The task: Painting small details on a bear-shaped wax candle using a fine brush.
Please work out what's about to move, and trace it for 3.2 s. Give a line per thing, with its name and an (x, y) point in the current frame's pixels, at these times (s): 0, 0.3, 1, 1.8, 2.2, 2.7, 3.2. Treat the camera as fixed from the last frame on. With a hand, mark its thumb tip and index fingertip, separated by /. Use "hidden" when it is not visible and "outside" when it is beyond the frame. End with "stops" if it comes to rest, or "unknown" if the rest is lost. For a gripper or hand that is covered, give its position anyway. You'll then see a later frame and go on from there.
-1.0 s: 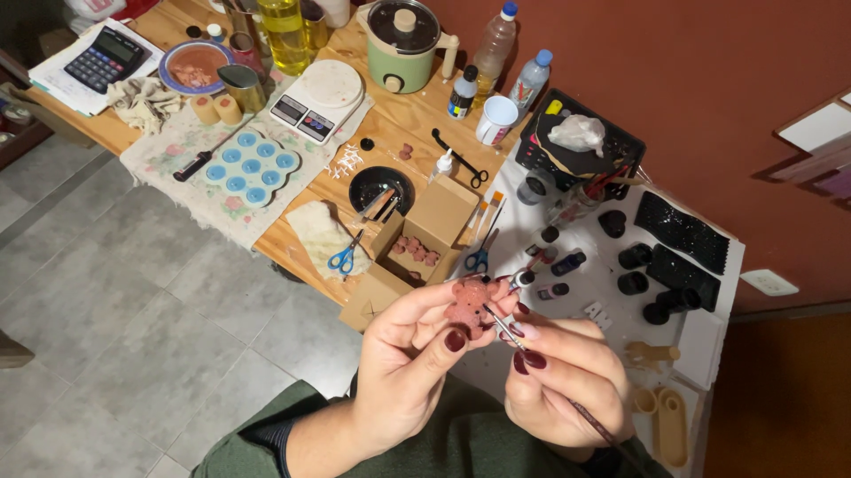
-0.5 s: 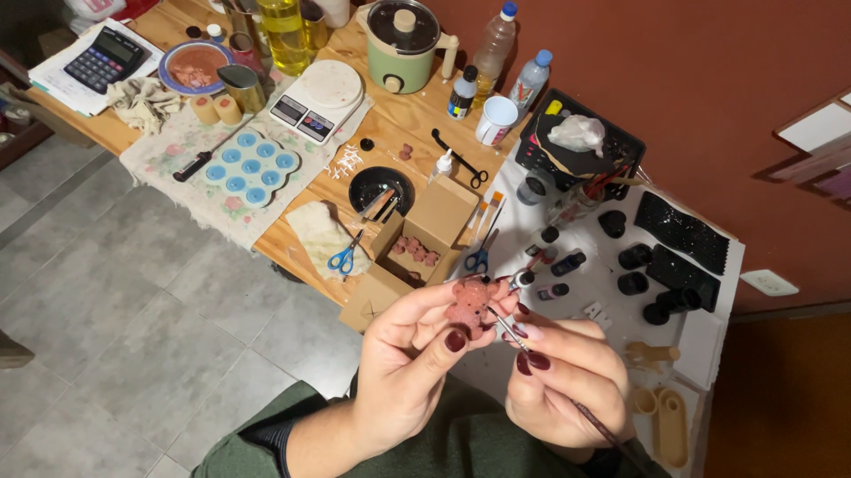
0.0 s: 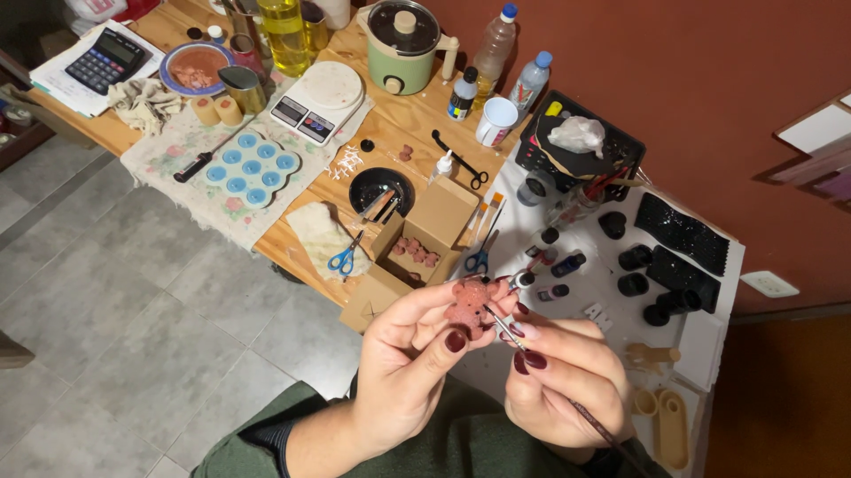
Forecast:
pink bear-shaped wax candle: (471, 304) (472, 303) (470, 303) (437, 268) (379, 215) (385, 141) (394, 157)
fine paintbrush with dark handle: (561, 388) (566, 386) (574, 388) (644, 363) (668, 338) (619, 312) (615, 359)
left hand: (455, 335)/(468, 285) (459, 334)/(472, 285) (461, 341)/(469, 280) (436, 294)/(443, 254) (372, 236)/(377, 213) (385, 145)/(381, 138) (398, 160)/(387, 157)
right hand: (511, 370)/(540, 354) (519, 359)/(544, 353) (532, 370)/(556, 361) (609, 337)/(631, 337) (636, 308)/(659, 307) (604, 289)/(612, 291) (606, 349)/(610, 348)

